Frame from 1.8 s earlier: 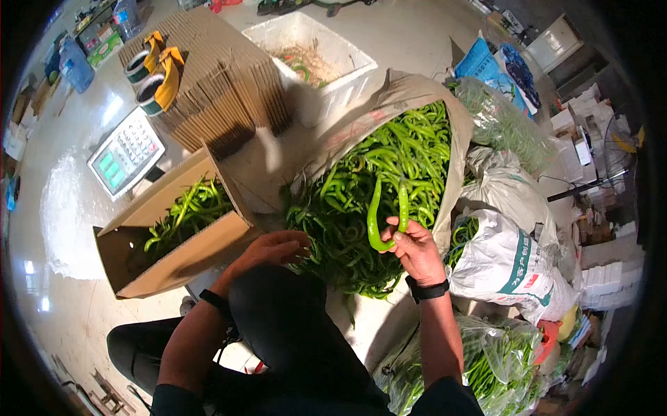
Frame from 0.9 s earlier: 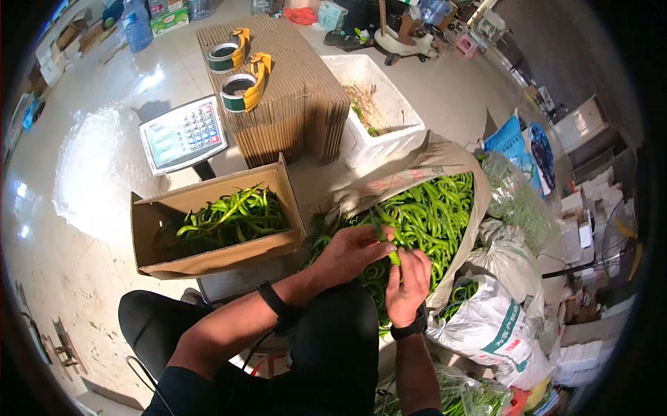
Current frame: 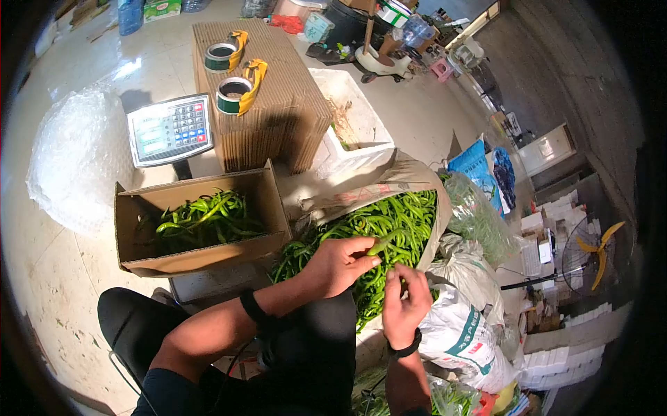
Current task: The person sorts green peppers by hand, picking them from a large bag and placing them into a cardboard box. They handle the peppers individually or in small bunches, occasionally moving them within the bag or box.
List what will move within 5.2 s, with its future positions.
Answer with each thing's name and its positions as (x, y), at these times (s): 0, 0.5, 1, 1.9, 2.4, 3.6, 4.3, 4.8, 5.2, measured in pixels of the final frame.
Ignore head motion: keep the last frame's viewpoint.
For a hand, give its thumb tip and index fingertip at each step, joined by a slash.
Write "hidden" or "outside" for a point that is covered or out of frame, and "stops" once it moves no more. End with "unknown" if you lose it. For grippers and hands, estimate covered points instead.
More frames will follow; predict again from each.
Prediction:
U-shaped green pepper: (376, 248) (350, 221) (350, 219) (349, 233) (354, 273) (356, 279) (354, 131) hidden hidden
left hand: (373, 262)/(375, 254) (365, 267)/(383, 253) (365, 274)/(386, 258) (368, 270)/(380, 255) (352, 224)/(361, 218) (352, 232)/(360, 226) (324, 229)/(326, 220) (306, 278)/(306, 279) (280, 288)/(272, 280)
right hand: (390, 275)/(398, 266) (385, 277)/(394, 260) (386, 281)/(393, 271) (383, 280)/(394, 260) (382, 278)/(384, 269) (371, 274)/(367, 271) (372, 197)/(372, 193) (302, 312)/(306, 307) (289, 296)/(302, 286)

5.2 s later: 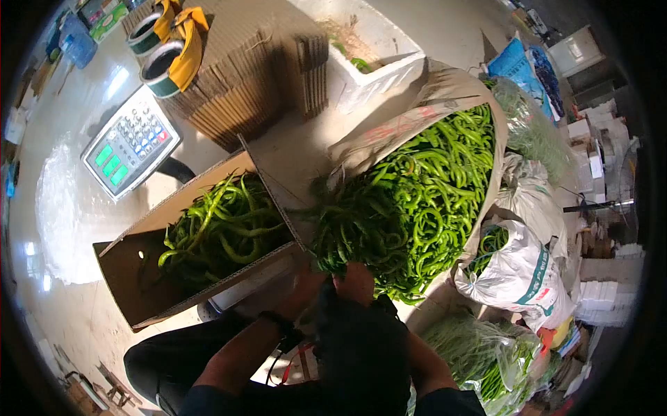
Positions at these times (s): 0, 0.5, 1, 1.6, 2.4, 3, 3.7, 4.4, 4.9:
bunch of green peppers: hidden hidden hidden (339, 236) (462, 251) (566, 293) (545, 301) (531, 307) (526, 307)
left hand: (324, 268)/(314, 258) (325, 267)/(320, 244) (328, 266)/(327, 256) (340, 258)/(339, 257) (378, 260)/(378, 261) (541, 348)/(547, 303) (511, 327)/(516, 311) (495, 320)/(520, 307) (497, 335)/(533, 326)
right hand: (335, 278)/(349, 262) (324, 272)/(333, 243) (326, 255)/(331, 229) (341, 260)/(352, 233) (469, 268)/(473, 245) (581, 261)/(579, 229) (568, 278)/(559, 248) (553, 298)/(544, 275) (546, 295)/(542, 283)

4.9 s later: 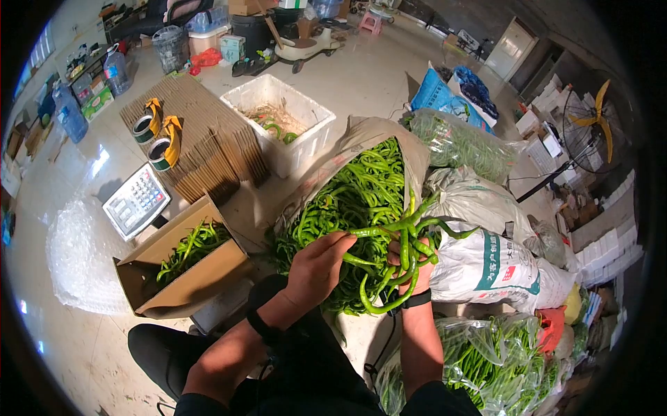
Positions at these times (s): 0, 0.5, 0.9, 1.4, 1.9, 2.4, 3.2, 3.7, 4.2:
bunch of green peppers: (404, 255) (403, 247) (397, 247) (381, 248) (372, 244) (368, 238) stops
long slender green pepper: (379, 231) (358, 226) (337, 206) (315, 209) (327, 216) (331, 208) (323, 230) (326, 234) (318, 231)
left hand: (340, 255)/(354, 238) (324, 244)/(329, 227) (314, 229)/(313, 222) (309, 230)/(310, 229) (327, 246)/(325, 243) (342, 264)/(336, 260) (357, 278)/(350, 267) (349, 272)/(340, 263) (340, 260)/(337, 253)
right hand: (423, 240)/(408, 232) (420, 231)/(403, 217) (405, 241)/(396, 215) (402, 222)/(391, 213) (385, 226)/(383, 209) (378, 237)/(371, 210) (397, 236)/(373, 218) (382, 240)/(373, 219) (380, 240)/(378, 218)

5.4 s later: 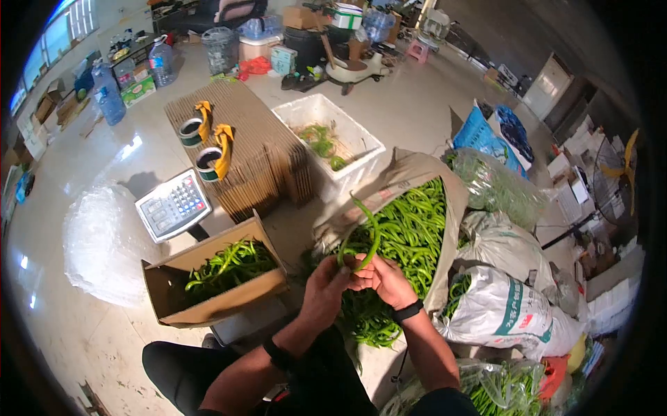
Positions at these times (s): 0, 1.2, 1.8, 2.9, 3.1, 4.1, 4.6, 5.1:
long slender green pepper: (374, 237) (383, 294) (321, 152) hidden hidden hidden hidden hidden
left hand: (348, 269)/(354, 259) (365, 272)/(374, 273) (294, 257)/(303, 253) (276, 258)/(291, 259) (274, 258)/(290, 258) (282, 263)/(300, 260) (287, 260)/(305, 263) (285, 257)/(299, 260)
right hand: (373, 254)/(361, 258) (421, 272)/(412, 275) (354, 214)/(353, 210) (293, 292)/(296, 273) (293, 284)/(291, 266) (293, 273)/(292, 260) (303, 262)/(304, 255) (308, 269)/(309, 267)

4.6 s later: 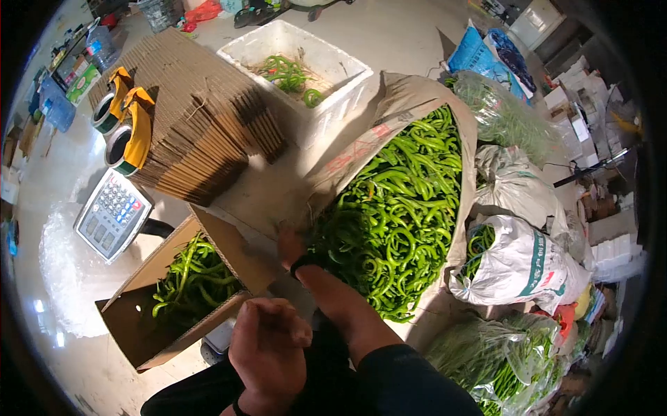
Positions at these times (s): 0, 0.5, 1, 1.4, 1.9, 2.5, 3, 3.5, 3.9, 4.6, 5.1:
small bunch of green peppers: hidden (300, 239) (408, 246) (423, 244) (410, 249) (411, 253) (419, 251) (447, 251) (448, 255) (430, 250) (413, 248)
left hand: (238, 306)/(268, 307) (233, 303)/(256, 307) (367, 322)/(362, 290) (409, 334)/(410, 303) (407, 347)/(401, 300) (400, 349)/(377, 278) (410, 348)/(391, 278) (413, 353)/(419, 335) (406, 358)/(418, 351) (412, 352)/(413, 333) (318, 314)/(329, 304)
right hand: (286, 238)/(286, 228) (294, 250)/(295, 245) (450, 274)/(435, 260) (479, 290)/(465, 269) (465, 296)/(452, 284) (457, 298)/(448, 286) (469, 289)/(448, 276) (486, 314)/(474, 284) (490, 327)/(479, 296) (477, 288)/(456, 274) (447, 256)/(429, 255)

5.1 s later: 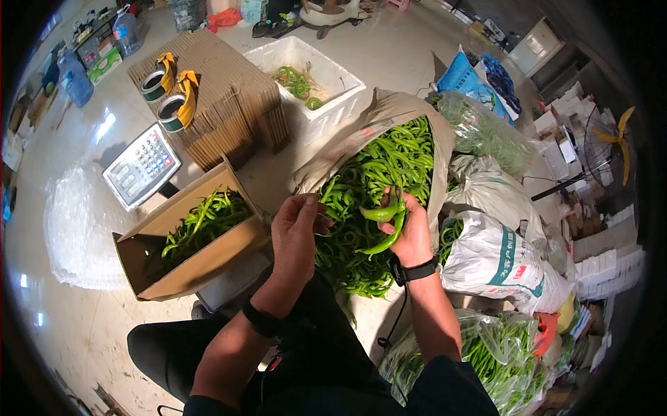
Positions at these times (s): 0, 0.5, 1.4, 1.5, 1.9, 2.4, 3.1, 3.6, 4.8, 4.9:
small bunch of green peppers: (387, 218) (344, 147) (295, 83) stops
long curved green pepper: hidden hidden hidden hidden (283, 206) (377, 209) (392, 226) (362, 229) (203, 219) (206, 224)
left hand: (313, 199)/(320, 199) (280, 206)/(289, 207) (234, 210)/(253, 205) (239, 208)/(257, 204) (246, 205)/(265, 203) (319, 205)/(318, 201) (355, 221)/(354, 204) (320, 224)/(320, 205) (176, 218)/(181, 215) (170, 221)/(174, 217)
right hand: (400, 192)/(388, 191) (347, 113)/(337, 119) (276, 251)/(273, 239) (276, 236)/(276, 224) (284, 223)/(284, 222) (396, 193)/(384, 187) (419, 211)/(416, 193) (395, 207)/(386, 200) (324, 264)/(325, 264) (320, 280)/(322, 274)

